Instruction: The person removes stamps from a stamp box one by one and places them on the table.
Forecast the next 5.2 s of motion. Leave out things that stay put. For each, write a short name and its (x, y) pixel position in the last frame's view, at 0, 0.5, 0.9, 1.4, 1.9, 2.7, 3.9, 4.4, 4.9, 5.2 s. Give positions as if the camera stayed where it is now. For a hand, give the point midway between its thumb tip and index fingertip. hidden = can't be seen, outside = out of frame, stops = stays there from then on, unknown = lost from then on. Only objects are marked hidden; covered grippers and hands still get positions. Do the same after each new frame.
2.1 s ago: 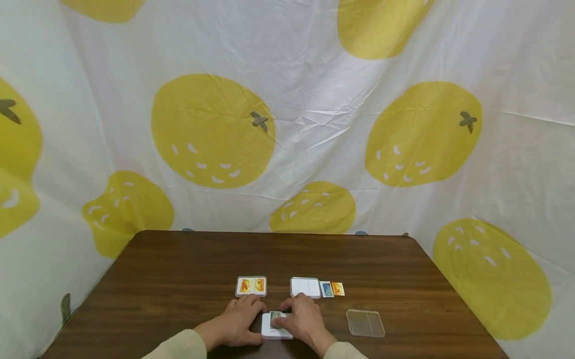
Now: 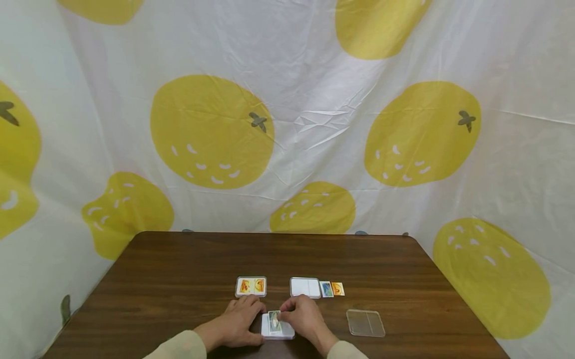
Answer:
green postage stamp: (275, 321) (277, 318) (278, 319) (290, 313) (308, 311) (321, 316) (318, 319) stops
right hand: (283, 307) (286, 306) (288, 306) (299, 305) (315, 301) (327, 303) (325, 303) (325, 303) (327, 299) (333, 297)

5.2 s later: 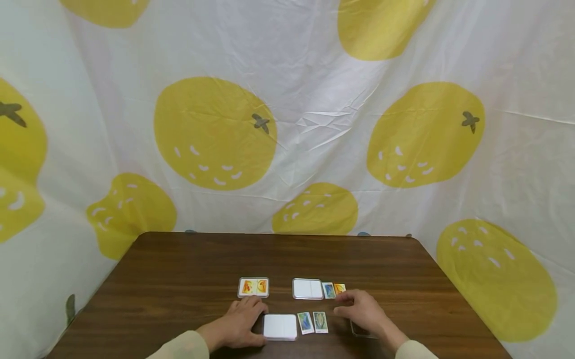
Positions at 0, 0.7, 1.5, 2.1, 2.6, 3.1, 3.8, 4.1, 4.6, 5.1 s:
clear plastic stamp box lid: (361, 330) (361, 330) (361, 330) (367, 327) (368, 325) (364, 320) (334, 310) (319, 304) (299, 307) (286, 311)
left hand: (273, 320) (273, 320) (273, 319) (273, 320) (273, 320) (271, 317) (271, 305) (275, 302) stops
right hand: (336, 298) (357, 299) (371, 310) (370, 316) (370, 316) (364, 311) (337, 299) (324, 299) (305, 301) (294, 303)

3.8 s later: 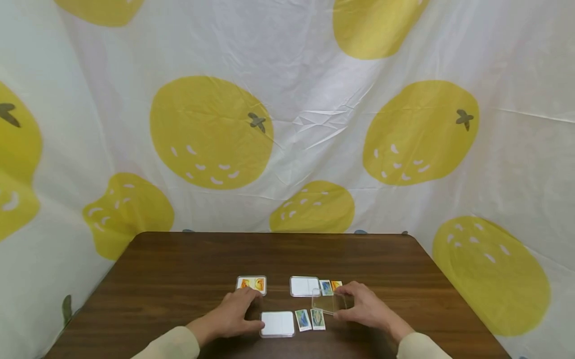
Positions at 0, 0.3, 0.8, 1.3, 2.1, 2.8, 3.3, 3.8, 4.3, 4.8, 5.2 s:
clear plastic stamp box lid: (329, 304) (314, 299) (294, 302) (282, 306) (277, 315) (277, 321) stops
left hand: (269, 303) (273, 300) (277, 297) (277, 300) (272, 308) (271, 316) stops
right hand: (334, 296) (321, 297) (302, 298) (292, 301) (290, 308) (290, 315) stops

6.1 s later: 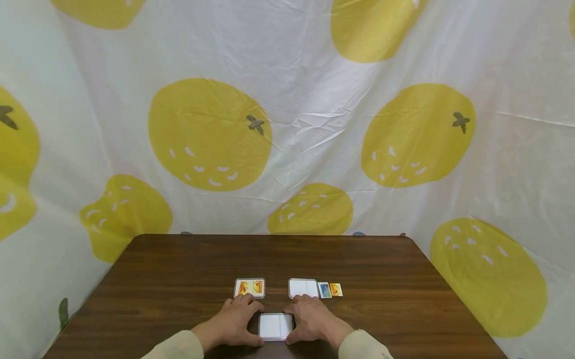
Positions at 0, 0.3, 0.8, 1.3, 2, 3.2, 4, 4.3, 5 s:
left hand: (269, 318) (268, 318) (264, 313) (255, 301) (248, 287) (252, 281) stops
right hand: (288, 319) (289, 317) (288, 310) (286, 303) (279, 289) (269, 280) (266, 282) stops

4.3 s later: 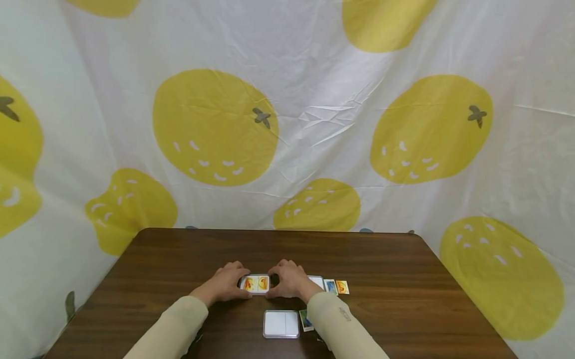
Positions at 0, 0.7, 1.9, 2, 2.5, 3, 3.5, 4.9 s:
clear plastic stamp box lid: (255, 283) (256, 283) (256, 285) (256, 285) (256, 284) (255, 282) (252, 282) (231, 280)
left hand: (257, 278) (257, 279) (258, 279) (257, 279) (257, 279) (256, 279) (253, 277) (232, 274)

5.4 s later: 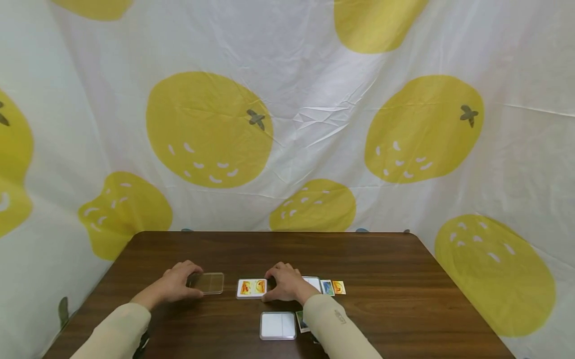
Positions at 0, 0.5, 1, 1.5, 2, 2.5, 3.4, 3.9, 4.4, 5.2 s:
left hand: (212, 278) (205, 281) (209, 277) (220, 273) (233, 272) (243, 273) (251, 277) stops

